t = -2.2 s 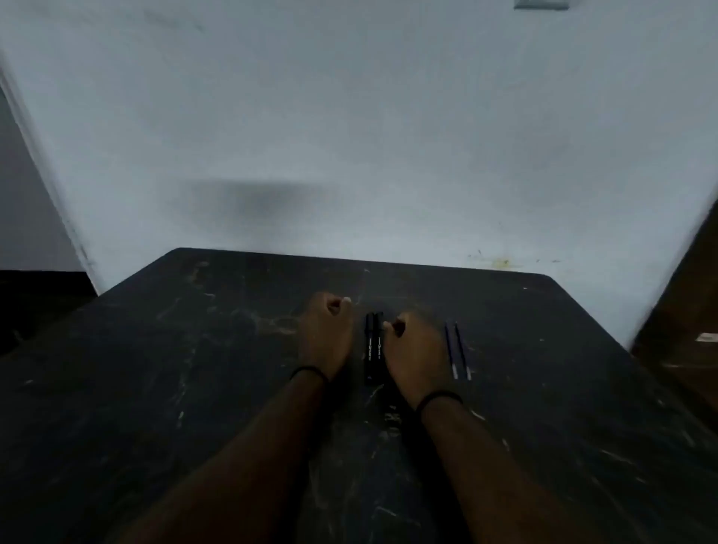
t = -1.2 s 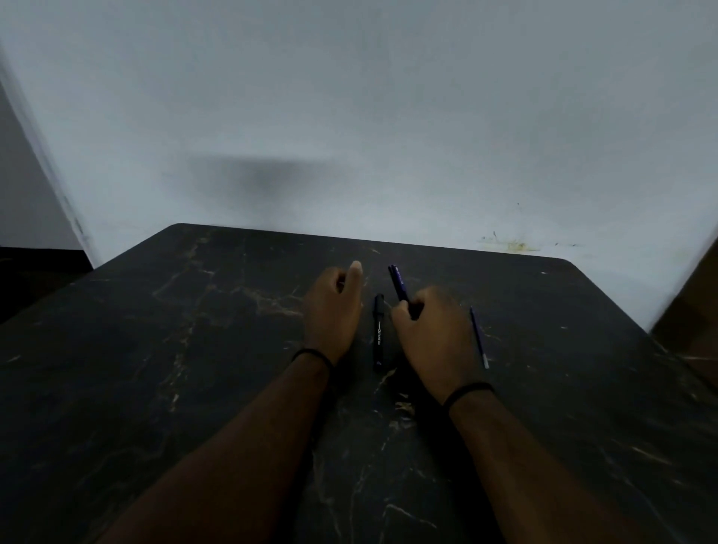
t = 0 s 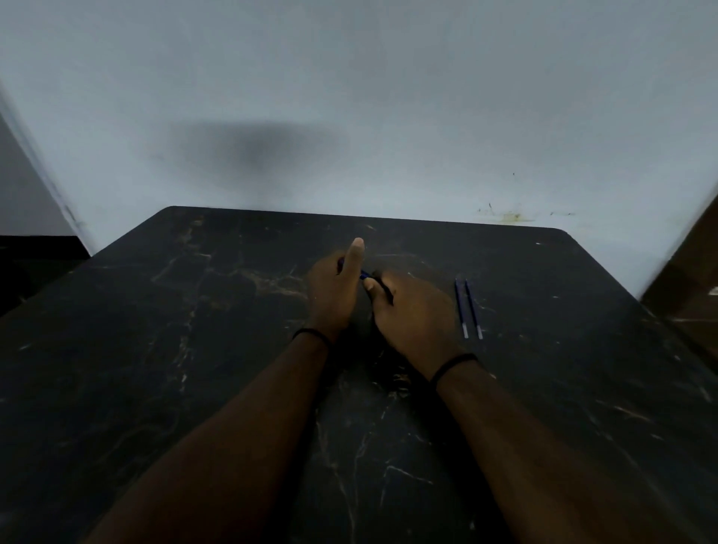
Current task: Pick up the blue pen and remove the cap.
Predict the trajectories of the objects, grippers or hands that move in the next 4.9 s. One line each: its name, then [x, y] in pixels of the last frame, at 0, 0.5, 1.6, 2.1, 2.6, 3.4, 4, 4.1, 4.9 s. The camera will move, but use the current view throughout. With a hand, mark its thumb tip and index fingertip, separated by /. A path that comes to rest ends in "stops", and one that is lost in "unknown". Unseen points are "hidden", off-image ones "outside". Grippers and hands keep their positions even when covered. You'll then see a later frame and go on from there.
black pen barrel: [385, 290] [384, 291] [412, 273] [387, 291] [380, 288] [392, 283] [394, 284] stops
blue-tipped pen grip section: [366, 276] [360, 277] [399, 247] [366, 260] [362, 258] [359, 260] [364, 267] stops
left hand: [356, 244]/[350, 281] [343, 254]/[344, 279] [332, 246]/[330, 248] [366, 261]/[386, 252] [362, 260]/[374, 262] [362, 260]/[370, 258] [366, 263]/[374, 262] [366, 265]/[375, 264] [361, 261]/[368, 266]
right hand: [369, 278]/[381, 297] [364, 279]/[388, 305] [404, 269]/[407, 274] [380, 276]/[370, 296] [374, 276]/[374, 299] [387, 273]/[385, 294] [381, 277]/[389, 298] [378, 285]/[388, 289] [379, 279]/[380, 284]

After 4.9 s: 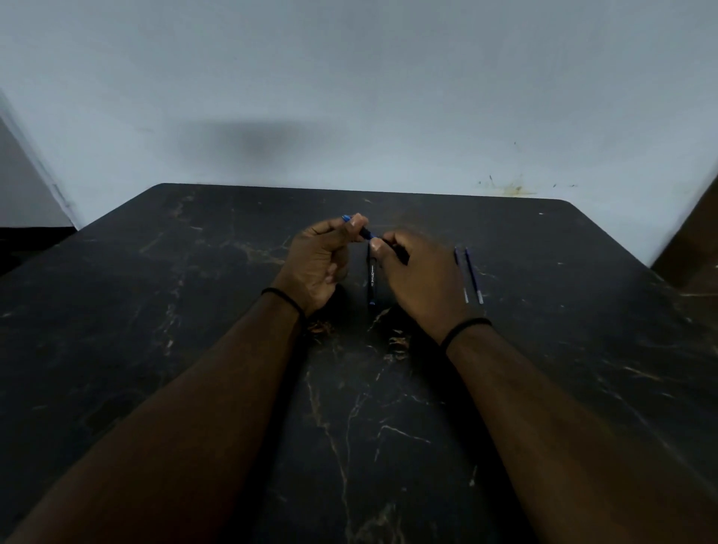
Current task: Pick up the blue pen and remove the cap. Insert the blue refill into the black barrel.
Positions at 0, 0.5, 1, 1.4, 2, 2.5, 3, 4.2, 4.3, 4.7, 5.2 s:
black pen barrel: [395, 249] [399, 251] [403, 249] [424, 226] [386, 242] [379, 229] stops
blue-tipped pen grip section: [356, 227] [349, 257] [344, 284] [347, 288] hidden hidden hidden hidden hidden hidden hidden
blue ink refill: hidden [367, 232] [372, 228] [402, 198] [394, 196] [445, 173] [491, 201] [489, 257] [490, 259] [495, 256] [517, 258]
left hand: [355, 224]/[363, 229] [312, 208]/[313, 237] [345, 258]/[322, 271] [362, 220]/[354, 226] [386, 243]/[393, 246] [391, 231]/[385, 226] [403, 232]/[395, 233] [398, 232]/[389, 231] stops
right hand: [374, 240]/[375, 247] [382, 241]/[384, 252] [386, 240]/[389, 252] [407, 214]/[406, 219] [396, 203]/[398, 208] [436, 187]/[438, 185] [488, 206]/[487, 212] [487, 265]/[495, 284] [486, 265]/[495, 284] [488, 255]/[493, 268] [510, 267]/[524, 262]

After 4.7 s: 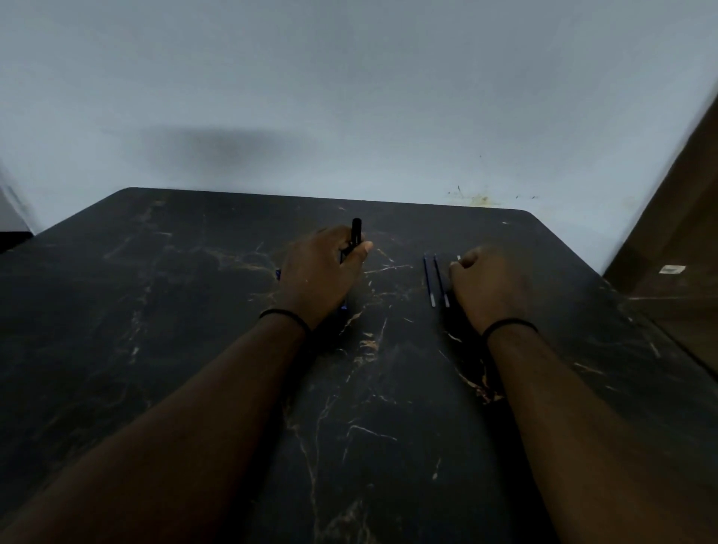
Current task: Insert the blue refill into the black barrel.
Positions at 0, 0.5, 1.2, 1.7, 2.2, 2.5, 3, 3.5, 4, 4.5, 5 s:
blue ink refill: [460, 262] [480, 264] [446, 270] [424, 268] [430, 267] [428, 264] [428, 264] hidden hidden hidden hidden
blue ink refill: [429, 282] [429, 282] [429, 282] [417, 280] [413, 280] [413, 280] [413, 280] [392, 275] [412, 198] [424, 216] [383, 212]
blue ink refill: [441, 282] [441, 282] [441, 282] [425, 282] [429, 281] [432, 281] hidden hidden hidden hidden hidden
right hand: [454, 261]/[460, 274] [474, 272]/[488, 268] [461, 270]/[456, 261] [432, 269]/[433, 263] [439, 271]/[435, 263] [435, 270]/[435, 264] [427, 261]/[427, 272] [399, 273]/[415, 276] [399, 233]/[409, 242] [402, 221]/[407, 216] [379, 226]/[386, 219]

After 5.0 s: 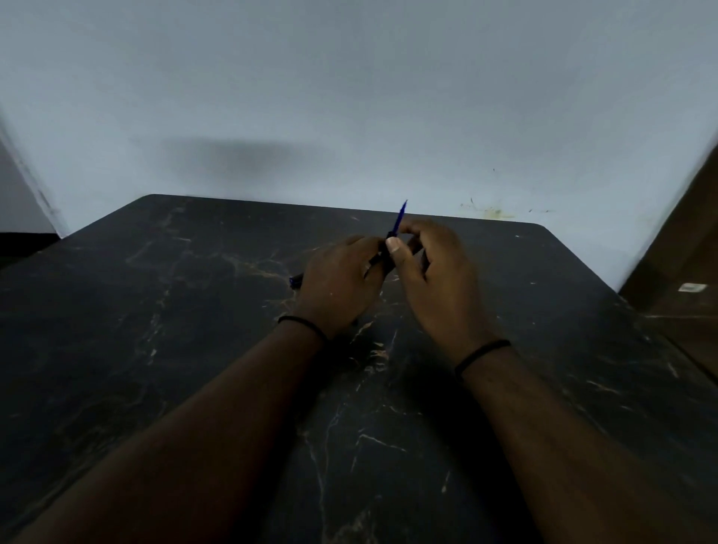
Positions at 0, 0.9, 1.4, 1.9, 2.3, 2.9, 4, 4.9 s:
black pen barrel: [379, 255] [414, 246] [409, 247] [405, 270] [405, 271] [403, 269] stops
blue-tipped pen grip section: hidden [345, 292] [336, 261] [327, 228] [336, 230] [359, 244] stops
blue ink refill: [396, 224] [407, 210] [402, 213] [366, 254] [365, 251] hidden hidden hidden
left hand: [388, 253]/[386, 251] [350, 264]/[321, 285] [339, 278]/[322, 289] [323, 224]/[334, 236] [335, 230]/[341, 239] [359, 243]/[358, 254] [361, 247]/[360, 245] [359, 249]/[365, 254]
right hand: [392, 238]/[400, 231] [408, 240]/[415, 247] [403, 245]/[411, 251] [390, 264]/[394, 271] [390, 263]/[391, 268] [386, 267]/[392, 257] [391, 255]/[394, 272] [387, 257]/[395, 264]

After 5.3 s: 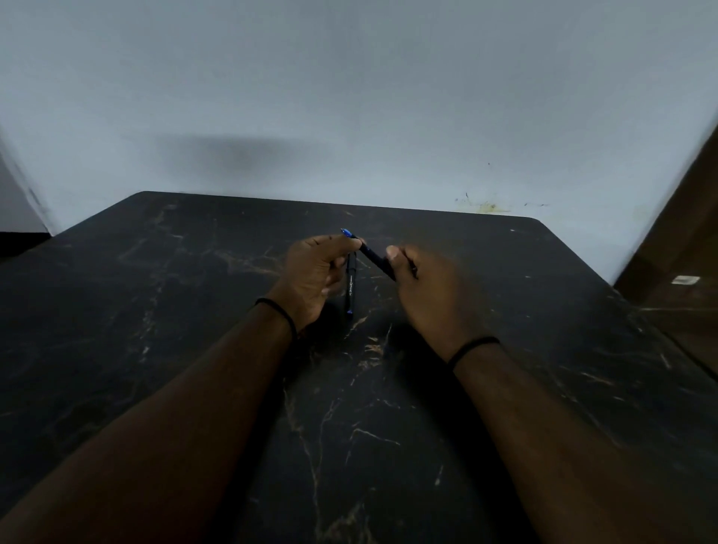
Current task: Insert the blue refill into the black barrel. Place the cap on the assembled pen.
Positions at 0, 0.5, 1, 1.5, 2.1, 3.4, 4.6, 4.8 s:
black pen barrel: [389, 267] [394, 263] [392, 265] [392, 262] [375, 270] [376, 253] [387, 260] [387, 267]
blue-tipped pen grip section: [355, 240] [354, 240] [355, 239] [356, 235] [346, 235] [352, 223] [356, 237] [356, 250]
left hand: [355, 244]/[357, 250] [356, 243]/[359, 247] [356, 244]/[356, 248] [360, 234]/[361, 244] [356, 231]/[355, 247] [306, 199]/[328, 222] [317, 243]/[317, 237] [319, 244]/[323, 239]
right hand: [388, 251]/[390, 269] [379, 259]/[390, 262] [379, 263]/[387, 273] [382, 259]/[387, 259] [373, 260]/[364, 275] [385, 249]/[371, 262] [386, 257]/[384, 277] [388, 264]/[389, 286]

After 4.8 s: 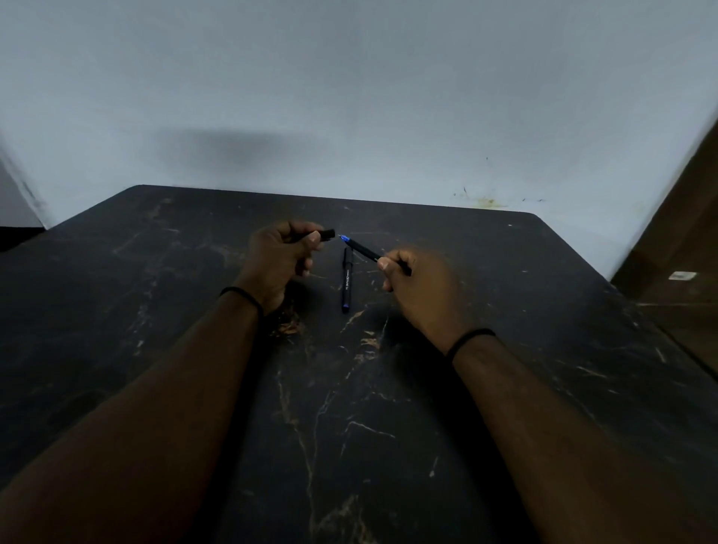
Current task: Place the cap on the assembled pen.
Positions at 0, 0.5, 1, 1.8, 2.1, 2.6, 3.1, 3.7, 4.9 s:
black pen barrel: [384, 261] [372, 265] [372, 263] [377, 250] [418, 220] [387, 235] [351, 266] [351, 264] [347, 287]
black pen cap: [317, 236] [324, 247] [333, 246] [344, 226] [413, 180] [376, 208] [347, 254] [345, 253] [348, 264]
black capped pen: [347, 279] [347, 279] [347, 279] [347, 279] [351, 266] [235, 214] [257, 208] [262, 206] [342, 239]
left hand: [315, 238]/[319, 233] [325, 248]/[333, 235] [320, 236]/[339, 235] [327, 224]/[337, 230] [371, 265]/[344, 278] [238, 216]/[254, 231] [259, 214]/[266, 227] [264, 214]/[270, 227] [312, 200]/[320, 232]
right hand: [384, 258]/[385, 280] [376, 263]/[377, 281] [371, 257]/[367, 275] [381, 246]/[374, 267] [415, 225]/[415, 232] [387, 241]/[388, 249] [348, 262]/[359, 277] [340, 258]/[357, 271] [343, 248]/[346, 243]

